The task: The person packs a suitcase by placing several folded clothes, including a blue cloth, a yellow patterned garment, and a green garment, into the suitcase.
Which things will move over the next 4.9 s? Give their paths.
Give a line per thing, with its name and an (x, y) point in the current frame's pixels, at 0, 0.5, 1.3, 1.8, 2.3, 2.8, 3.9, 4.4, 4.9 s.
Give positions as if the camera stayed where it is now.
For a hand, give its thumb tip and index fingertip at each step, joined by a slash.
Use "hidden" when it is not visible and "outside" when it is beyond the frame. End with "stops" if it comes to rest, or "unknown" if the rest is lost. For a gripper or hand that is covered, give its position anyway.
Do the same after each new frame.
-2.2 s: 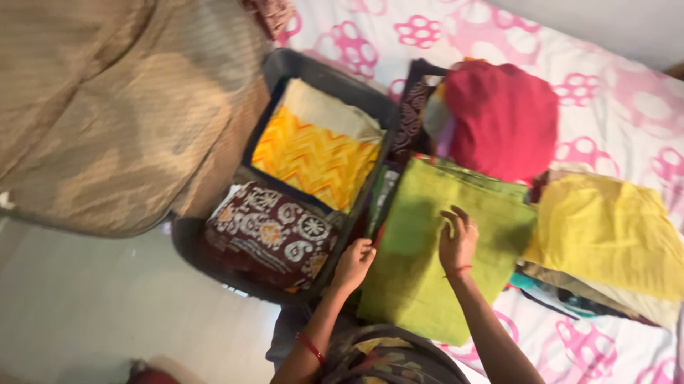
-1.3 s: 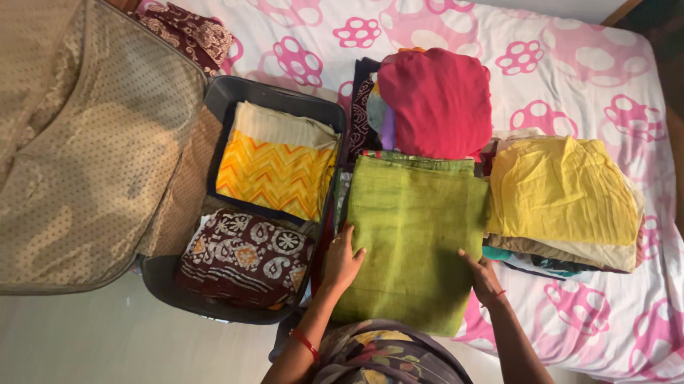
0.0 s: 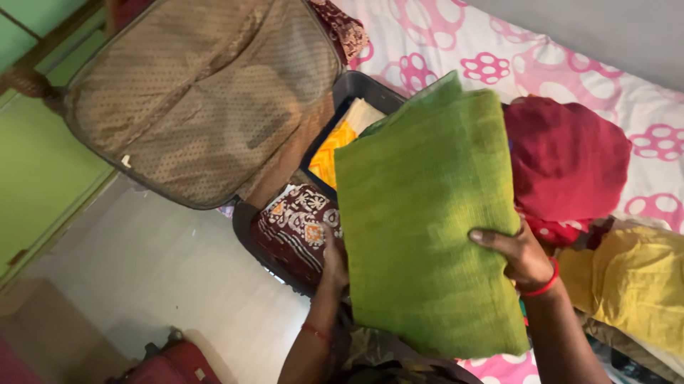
folded olive-green saree: (427, 222) (339, 212) (319, 221) (326, 218) (324, 216) (316, 224) stops
small folded beige cloth: hidden (478, 261) (478, 261) (478, 261) (478, 261) (478, 261) (470, 270) (480, 266) (425, 259)
left hand: (323, 223)/(364, 220) (300, 249)/(291, 237) (330, 246)/(301, 231) (332, 264)/(311, 230) (331, 263)/(311, 228) (349, 246)/(339, 232) (444, 283)/(432, 275) (481, 273)/(483, 273) (391, 252)/(393, 247)
right hand: (476, 235)/(470, 211) (364, 181)/(360, 176) (346, 217)/(347, 190) (363, 267)/(343, 241) (352, 257)/(340, 242) (365, 237)/(362, 224) (504, 286)/(518, 284) (507, 293)/(508, 290) (462, 265)/(457, 252)

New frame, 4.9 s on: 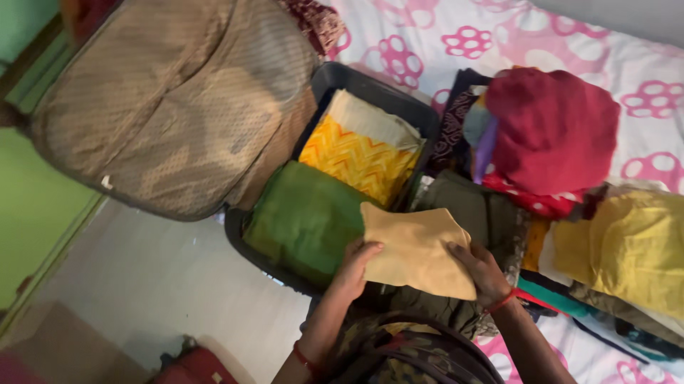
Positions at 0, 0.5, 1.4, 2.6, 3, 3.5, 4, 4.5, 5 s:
small folded beige cloth: (417, 251) (303, 226) (300, 236) stops
folded dark green garment: (465, 208) (465, 208) (450, 258) (453, 250) (423, 239) (427, 240) (385, 242) (330, 232) (274, 200)
left hand: (380, 247)/(382, 242) (297, 267)/(298, 263) (399, 273)/(394, 268) (403, 271)/(394, 260) (395, 271)/(388, 254) (366, 252)/(365, 239) (332, 240)/(339, 230) (277, 229)/(284, 221) (241, 227)/(240, 215)
right hand: (453, 254)/(447, 241) (333, 214)/(330, 197) (509, 252)/(511, 250) (466, 273)/(470, 264) (433, 285)/(433, 271) (465, 251)/(466, 235) (434, 211)/(425, 190) (374, 225)/(376, 182) (305, 180)/(303, 160)

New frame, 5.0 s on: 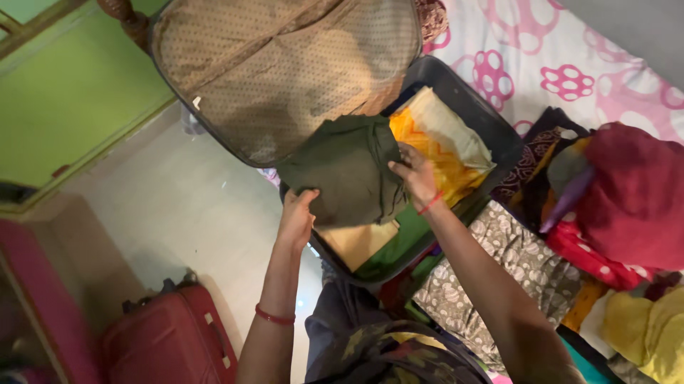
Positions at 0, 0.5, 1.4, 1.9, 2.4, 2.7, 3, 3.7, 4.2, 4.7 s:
folded dark green garment: (347, 173) (332, 196) (342, 209) (350, 211) (350, 211) (350, 211) (350, 211) (350, 211) (350, 211) hidden
folded grey-brown floral cloth: (500, 275) (500, 275) (500, 275) (500, 275) (498, 285) (498, 290) (504, 293) (520, 287) (490, 253) (384, 219)
left hand: (315, 189)/(316, 176) (330, 239)/(330, 234) (384, 275)/(378, 267) (389, 272)/(381, 259) (454, 273)/(448, 247) (462, 274)/(448, 254) (472, 287)/(462, 272) (538, 302)/(549, 295) (492, 265)/(509, 253) (351, 245)/(354, 230)
right hand: (391, 164)/(393, 142) (383, 211)/(385, 193) (389, 256)/(376, 235) (445, 260)/(440, 246) (544, 317)/(573, 315) (552, 320)/(570, 319) (545, 321)/(566, 319) (550, 301)/(555, 280) (527, 281)/(490, 264) (423, 201)/(430, 180)

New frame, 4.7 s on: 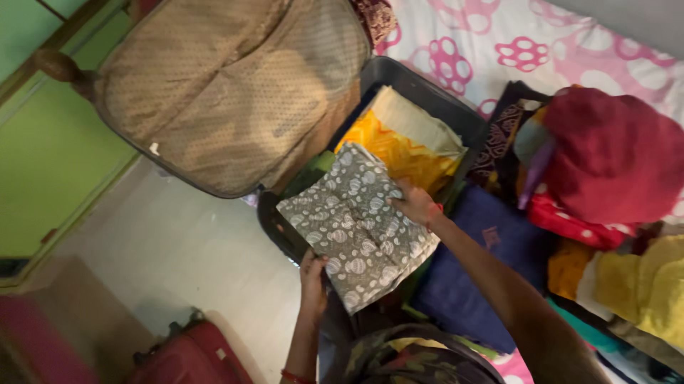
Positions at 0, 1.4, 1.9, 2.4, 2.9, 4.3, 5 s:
folded grey-brown floral cloth: (358, 226) (345, 213) (348, 209) (346, 207) (337, 218) (365, 174) (365, 174)
left hand: (325, 260)/(327, 244) (344, 259)/(329, 225) (338, 238)/(332, 221) (337, 238)/(329, 218) (368, 286)/(355, 258) (465, 293)/(447, 282) (516, 275)/(515, 270)
right hand: (389, 201)/(392, 179) (354, 231)/(349, 196) (357, 226)/(353, 193) (356, 225)/(351, 193) (371, 264)/(361, 250) (492, 292)/(502, 274) (549, 292)/(522, 282)

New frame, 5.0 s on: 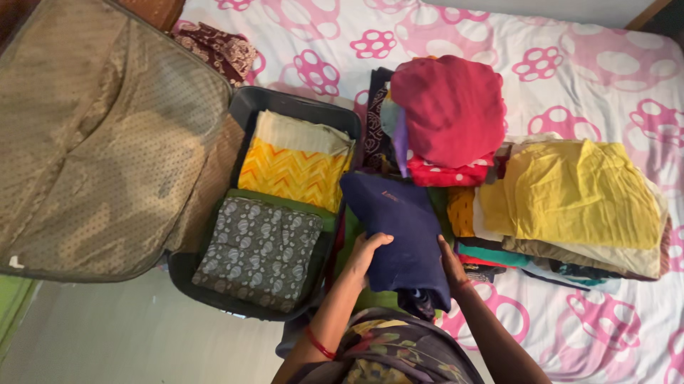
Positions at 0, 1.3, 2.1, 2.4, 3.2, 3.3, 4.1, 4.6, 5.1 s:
folded navy blue cloth: (399, 237) (258, 259) (268, 260) (275, 253) (283, 240) (283, 240) (275, 248) (279, 251) (266, 251)
left hand: (388, 238)/(393, 233) (248, 302)/(243, 294) (289, 285)/(244, 265) (290, 278)/(246, 258) (291, 260)/(260, 247) (290, 260)/(258, 247) (264, 240)/(226, 235) (266, 241)/(228, 234) (270, 252)/(241, 246)
right hand: (440, 237)/(422, 238) (260, 232)/(256, 224) (258, 254)/(242, 229) (257, 252)/(246, 228) (265, 242)/(255, 217) (265, 242)/(254, 218) (298, 279)/(289, 237) (302, 284)/(296, 242) (300, 284)/(290, 243)

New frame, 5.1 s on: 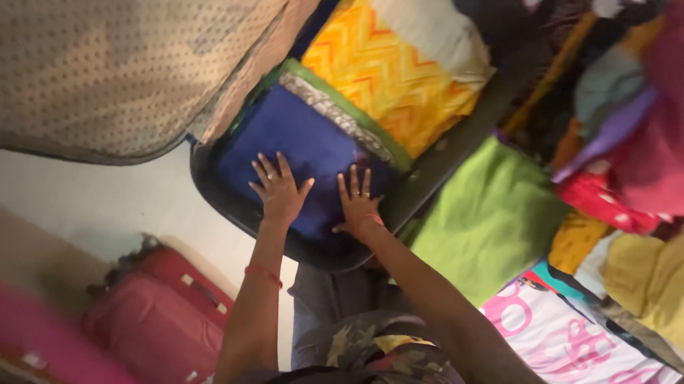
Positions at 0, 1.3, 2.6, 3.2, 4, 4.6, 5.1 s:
folded bright green cloth: (486, 226) (478, 236) (467, 281) (279, 181) (301, 169) (299, 171) (305, 163)
left hand: (313, 180)/(278, 153) (421, 254)/(417, 225) (382, 261)/(406, 245) (272, 237)/(262, 214) (310, 213)/(278, 187) (263, 171)/(210, 167) (266, 194)/(225, 139)
right hand: (334, 233)/(340, 176) (497, 274)/(517, 274) (576, 321)/(530, 290) (340, 151)/(335, 142) (377, 157)/(380, 141) (371, 163)/(372, 133) (338, 229)/(341, 168)

